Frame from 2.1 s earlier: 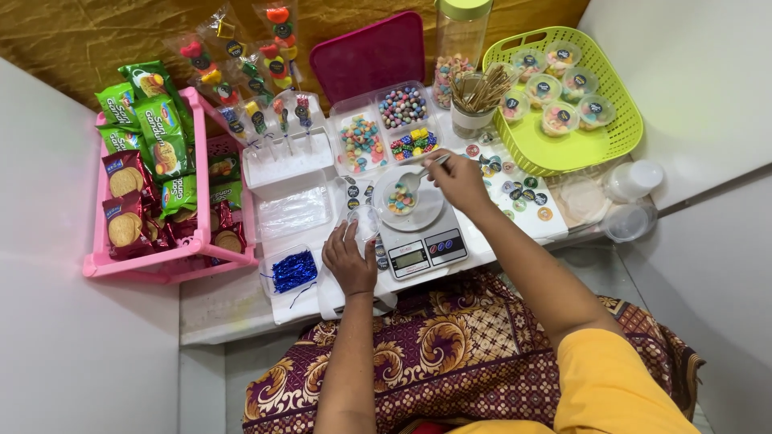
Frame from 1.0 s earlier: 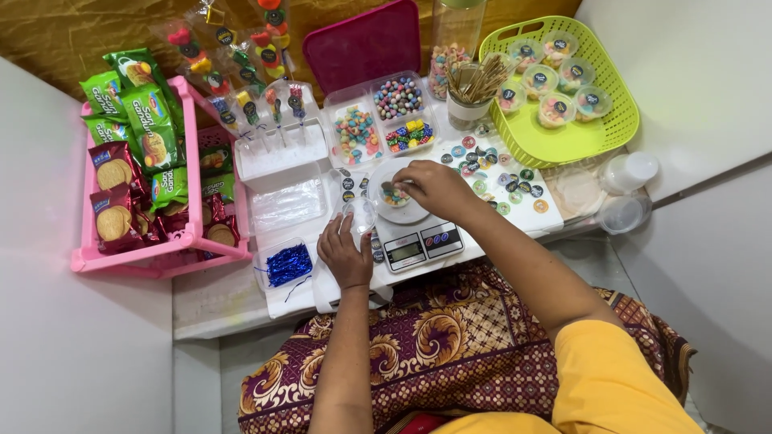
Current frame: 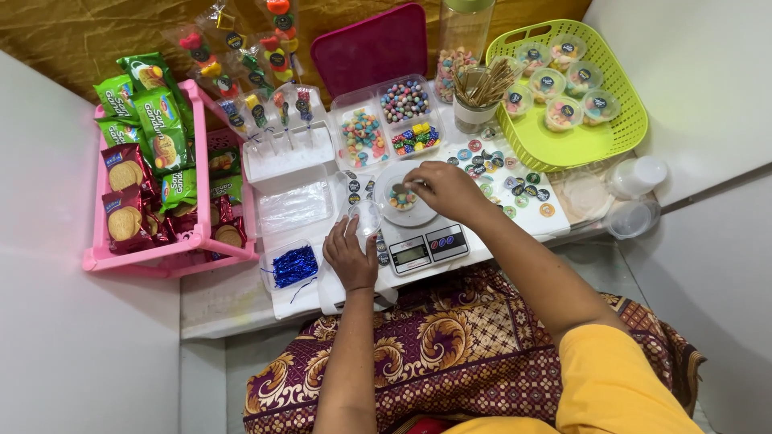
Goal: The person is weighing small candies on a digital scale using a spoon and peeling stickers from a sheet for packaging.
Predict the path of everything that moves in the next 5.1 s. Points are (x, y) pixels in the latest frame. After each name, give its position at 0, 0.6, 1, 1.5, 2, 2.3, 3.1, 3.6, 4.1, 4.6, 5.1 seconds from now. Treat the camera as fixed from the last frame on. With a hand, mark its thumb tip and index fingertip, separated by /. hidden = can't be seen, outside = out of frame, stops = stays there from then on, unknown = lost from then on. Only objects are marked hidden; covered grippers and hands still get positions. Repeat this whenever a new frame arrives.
small metal spoon: (407, 187) (374, 136) (382, 139) (368, 145) (388, 140) (426, 159) (408, 193) stops
right hand: (412, 185)/(408, 183) (379, 136)/(376, 133) (385, 138)/(380, 138) (371, 139)/(369, 137) (402, 134)/(398, 134) (433, 147)/(428, 147) (412, 194)/(410, 190) (411, 192)/(409, 188) (412, 197)/(410, 194) (411, 193)/(407, 189) (416, 192)/(413, 188)

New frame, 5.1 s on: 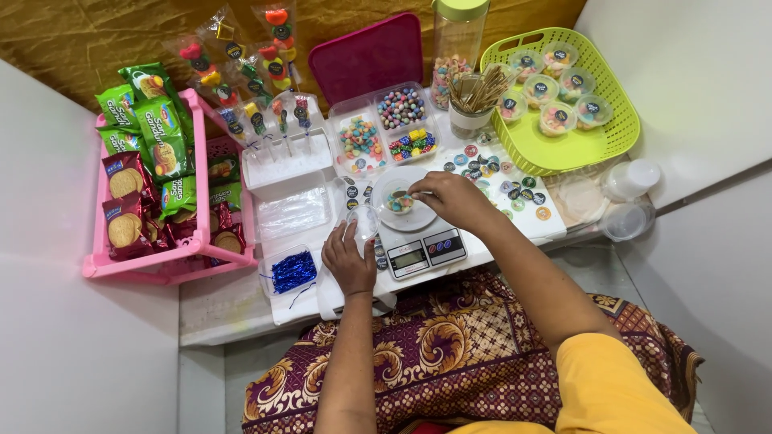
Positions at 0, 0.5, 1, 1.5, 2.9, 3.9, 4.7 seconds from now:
small metal spoon: (409, 194) (410, 198) (375, 161) (369, 148) (371, 154) (368, 153) (421, 152)
right hand: (416, 196)/(412, 193) (414, 199)/(411, 197) (385, 163)/(380, 159) (373, 151)/(368, 147) (382, 145)/(377, 145) (372, 147)/(369, 147) (423, 146)/(420, 148)

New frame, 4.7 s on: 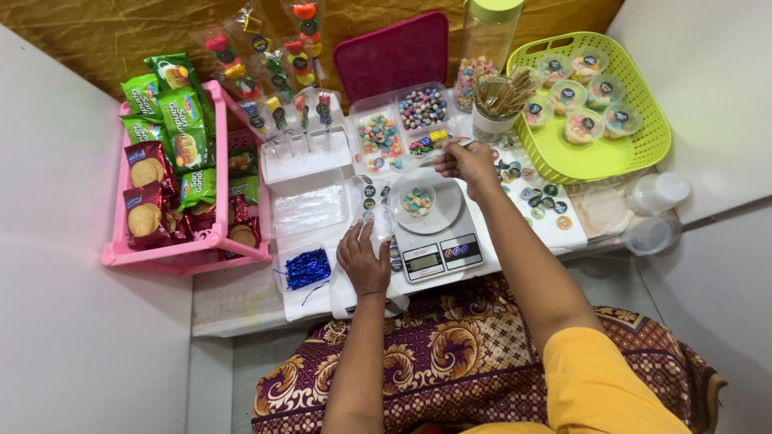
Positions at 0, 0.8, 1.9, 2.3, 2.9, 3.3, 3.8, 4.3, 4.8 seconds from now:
small metal spoon: (442, 152) (452, 167) (441, 169) (439, 178) (426, 161) (391, 147) (392, 141) (398, 146) (448, 169)
right hand: (444, 145)/(441, 147) (467, 157)/(463, 157) (463, 164)/(456, 162) (450, 175)/(445, 172) (436, 159)/(433, 152) (401, 145)/(396, 142) (394, 140)/(394, 141) (411, 137)/(405, 139) (453, 151)/(448, 153)

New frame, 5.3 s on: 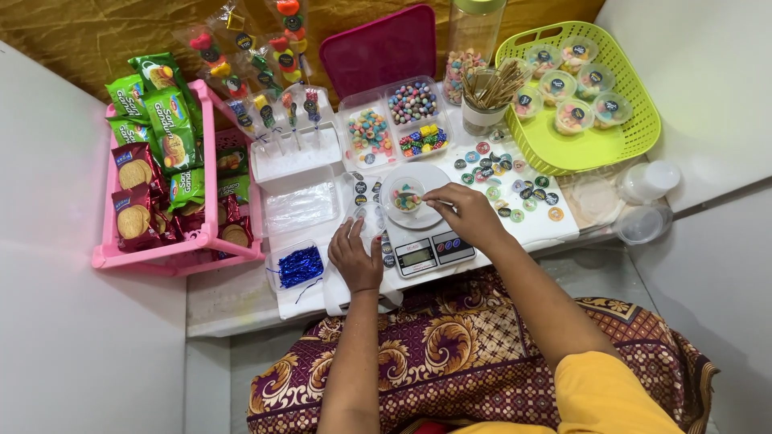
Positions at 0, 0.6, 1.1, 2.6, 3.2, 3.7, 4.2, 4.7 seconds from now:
small metal spoon: (419, 200) (421, 204) (420, 206) (380, 146) (373, 116) (382, 140) (381, 133) (386, 140)
right hand: (430, 202)/(424, 198) (425, 206)/(419, 202) (428, 209)/(423, 206) (392, 149)/(386, 149) (383, 124)/(377, 116) (389, 144)/(386, 138) stops

